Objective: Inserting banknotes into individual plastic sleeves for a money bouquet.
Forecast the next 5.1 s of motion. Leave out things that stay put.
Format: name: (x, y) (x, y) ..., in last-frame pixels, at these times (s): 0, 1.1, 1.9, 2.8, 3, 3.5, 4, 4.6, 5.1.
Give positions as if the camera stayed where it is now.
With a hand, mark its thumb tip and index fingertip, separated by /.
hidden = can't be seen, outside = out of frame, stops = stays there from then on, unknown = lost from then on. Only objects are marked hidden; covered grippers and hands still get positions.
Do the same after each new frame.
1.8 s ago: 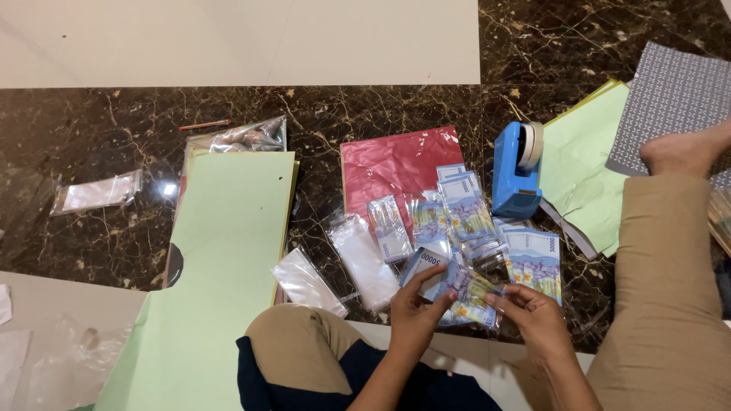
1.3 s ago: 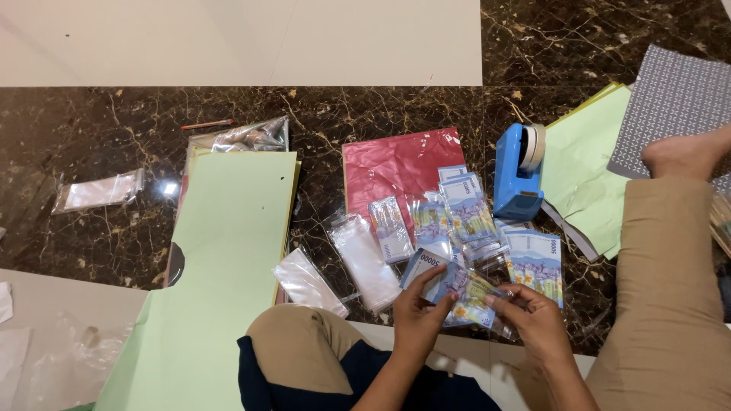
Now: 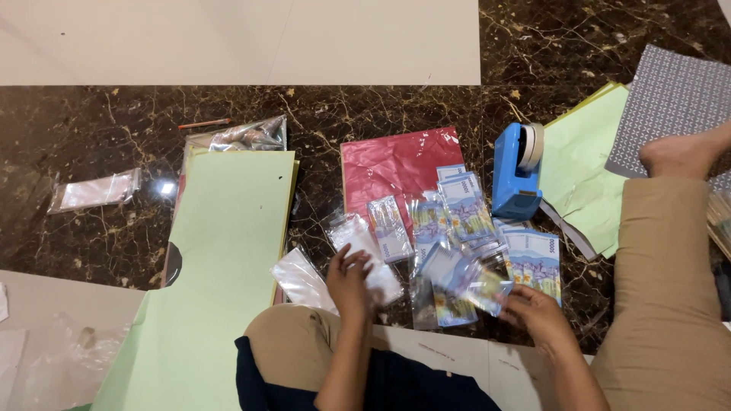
blue 50000 banknote in a clear sleeve: (466, 277) (429, 233) stops
blue 50000 banknote: hidden (536, 267) (489, 299) (477, 295) stops
blue 50000 banknote: hidden hidden (532, 261) (493, 261) (486, 279) (490, 295) (505, 318) stops
clear plastic sleeve: (365, 259) (366, 260) (393, 264) (416, 293) (422, 297) (440, 313) (433, 320) stops
left hand: (361, 259)/(349, 246) (345, 265)/(346, 263) (402, 264)/(405, 261) (421, 270)/(420, 270) (430, 276)/(427, 275) (444, 298)/(441, 292) (450, 319)/(450, 314) (451, 312)/(450, 309) (451, 298)/(449, 305)
right hand: (497, 299)/(499, 286) (456, 309)/(472, 309) (519, 298)/(518, 293) (523, 279)/(526, 262) (520, 282)/(519, 265) (521, 299)/(515, 276) (529, 312)/(518, 298) stops

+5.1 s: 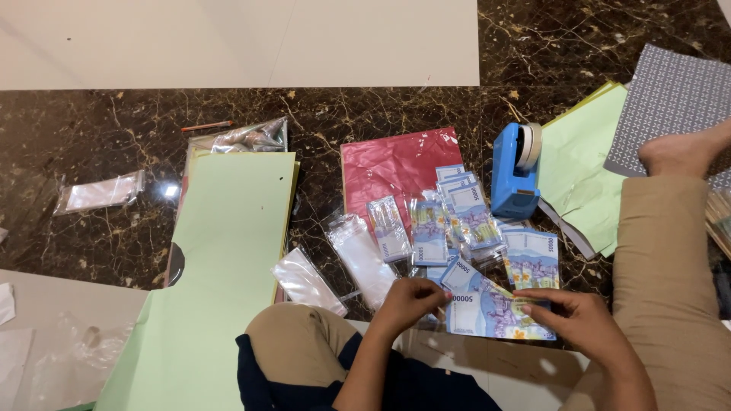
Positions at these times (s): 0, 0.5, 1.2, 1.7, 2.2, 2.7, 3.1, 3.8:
blue 50000 banknote: (500, 315) (497, 317) (471, 325) (487, 282) (458, 288) (455, 286) (445, 284) (433, 280)
clear plastic sleeve: (434, 319) (437, 320) (462, 324) (472, 277) (458, 288) (457, 287) (454, 289) (450, 288)
left hand: (451, 296)/(449, 303) (455, 299)/(455, 303) (459, 309)/(460, 306) (440, 276)/(438, 297) (430, 273)/(412, 242) (424, 270)/(406, 240) (427, 271)/(412, 243) (434, 275)/(421, 249)
right hand: (527, 310)/(517, 294) (520, 312)/(511, 298) (483, 312)/(480, 279) (495, 285)/(510, 265) (471, 295)/(475, 281) (471, 303)/(473, 281) (472, 301)/(475, 285) (472, 301)/(472, 287)

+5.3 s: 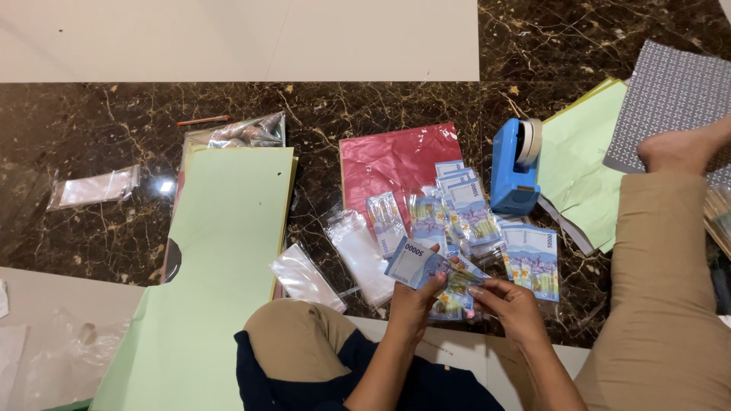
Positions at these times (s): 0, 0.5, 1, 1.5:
blue 50000 banknote: (429, 273) (428, 261) (438, 272) (468, 208)
clear plastic sleeve: (451, 283) (457, 275) (447, 278) (471, 218)
left hand: (445, 274)/(436, 248) (407, 259)/(409, 256) (420, 263)/(418, 275) (373, 277)/(361, 269)
right hand: (474, 293)/(473, 286) (494, 282)/(491, 268) (500, 269)/(479, 255) (493, 285)/(505, 270)

